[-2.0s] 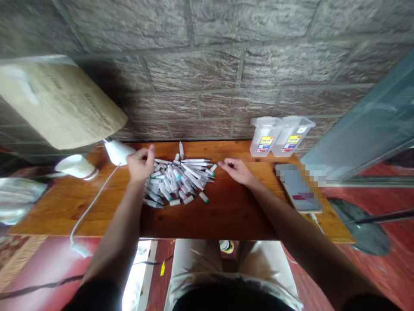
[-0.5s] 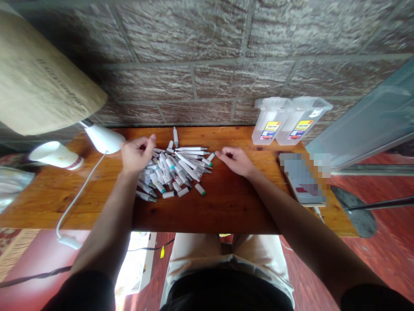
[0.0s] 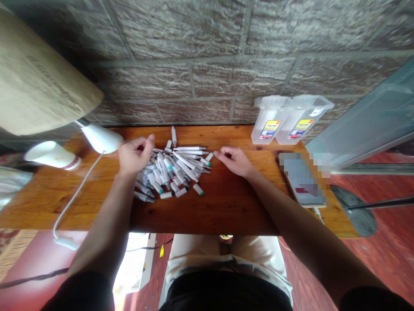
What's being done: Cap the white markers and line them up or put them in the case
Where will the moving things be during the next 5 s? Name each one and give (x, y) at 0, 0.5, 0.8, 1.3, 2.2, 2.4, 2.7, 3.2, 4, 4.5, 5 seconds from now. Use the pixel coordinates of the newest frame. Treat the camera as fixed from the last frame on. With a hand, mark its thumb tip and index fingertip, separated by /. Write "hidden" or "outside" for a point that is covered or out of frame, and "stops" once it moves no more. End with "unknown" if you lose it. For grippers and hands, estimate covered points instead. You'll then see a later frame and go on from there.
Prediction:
white marker: (186, 162) (186, 162) (186, 162) (186, 162) (186, 162) (186, 162) (186, 162) (186, 162) (186, 162) (188, 164) (194, 167)
left hand: (154, 139)/(147, 153) (165, 143)/(159, 157) (168, 145)/(162, 157) (170, 146)/(163, 158) (170, 147)/(164, 158) (170, 146)/(164, 158) (170, 146)/(165, 158) (171, 148)/(168, 156) (184, 164)/(191, 162) stops

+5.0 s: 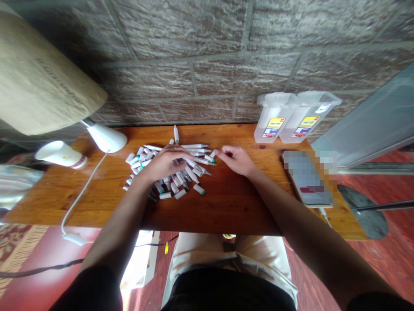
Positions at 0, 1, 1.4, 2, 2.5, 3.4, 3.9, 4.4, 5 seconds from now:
white marker: (195, 166) (197, 166) (197, 166) (199, 167) (202, 167) (209, 153) (213, 151) (223, 151) (227, 158)
left hand: (188, 163)/(195, 161) (189, 161)/(196, 157) (187, 161)/(195, 158) (197, 165)/(201, 164) (198, 166)/(204, 163) (184, 157)/(184, 155) (165, 161)/(174, 159) (168, 157)/(173, 154) (171, 154)/(173, 152)
right hand: (214, 151)/(228, 160) (215, 151)/(228, 160) (215, 152)/(228, 160) (209, 155)/(211, 158) (204, 164)/(209, 160) (211, 160)/(208, 158) (214, 158)/(212, 157) (221, 155)/(222, 153) (225, 161)/(230, 148)

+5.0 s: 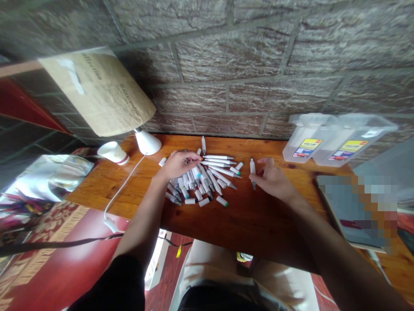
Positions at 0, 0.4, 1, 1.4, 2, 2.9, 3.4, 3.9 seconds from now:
white marker: (223, 171) (223, 171) (222, 171) (222, 172) (222, 167) (251, 172) stops
left hand: (200, 162)/(201, 161) (202, 164)/(203, 163) (205, 168)/(206, 164) (206, 169)/(206, 165) (200, 161)/(199, 160) (173, 182)/(167, 198) (165, 172)/(161, 187) unknown
right hand: (250, 175)/(256, 163) (250, 174)/(253, 165) (233, 174)/(231, 173) (232, 175)/(231, 176) (232, 173)/(232, 174) (255, 175)/(258, 175) (254, 171)/(256, 173) (253, 170)/(256, 175)

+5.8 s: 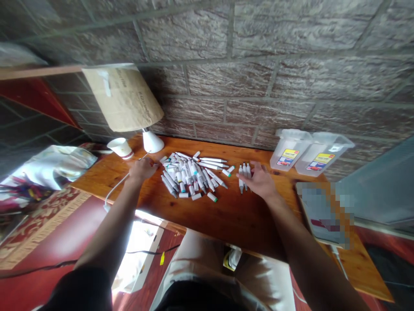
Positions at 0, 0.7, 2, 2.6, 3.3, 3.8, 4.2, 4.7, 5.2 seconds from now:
left hand: (160, 165)/(154, 166) (211, 167)/(213, 164) (165, 172)/(162, 181) (160, 169)/(157, 181) (162, 171)/(158, 183) (166, 176)/(162, 187) (167, 176)/(163, 185) (168, 177)/(163, 184) (164, 177)/(161, 181)

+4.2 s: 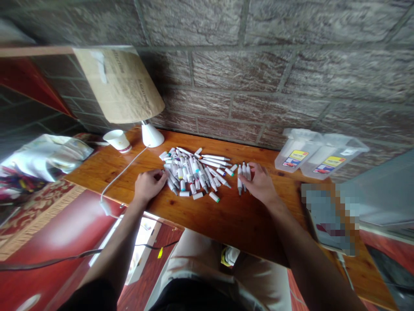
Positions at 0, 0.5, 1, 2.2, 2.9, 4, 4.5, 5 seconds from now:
left hand: (167, 173)/(163, 181) (168, 174)/(163, 180) (164, 173)/(160, 177) (161, 159)/(155, 158) (204, 156)/(204, 154) (162, 144)/(162, 141) (165, 154)/(165, 150) (166, 157)/(166, 152)

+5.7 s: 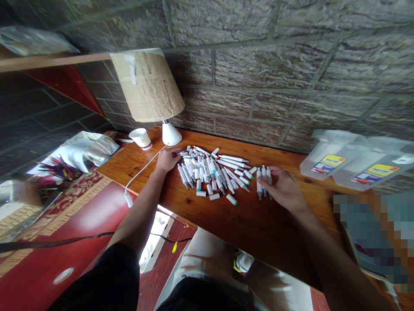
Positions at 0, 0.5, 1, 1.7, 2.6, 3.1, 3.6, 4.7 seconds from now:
white cap with yellow end: (184, 154) (184, 153) (181, 152) (244, 173) (250, 174) (249, 176) (250, 175) hidden
white cap with green end: hidden hidden hidden hidden (186, 154) (187, 157) (186, 156) (237, 170)
left hand: (181, 155)/(182, 150) (183, 156)/(187, 151) (182, 154)/(183, 149) (241, 175)/(246, 171) (188, 154)/(188, 150) (189, 162)/(190, 156) (190, 160)/(189, 154) (239, 178)/(243, 169)

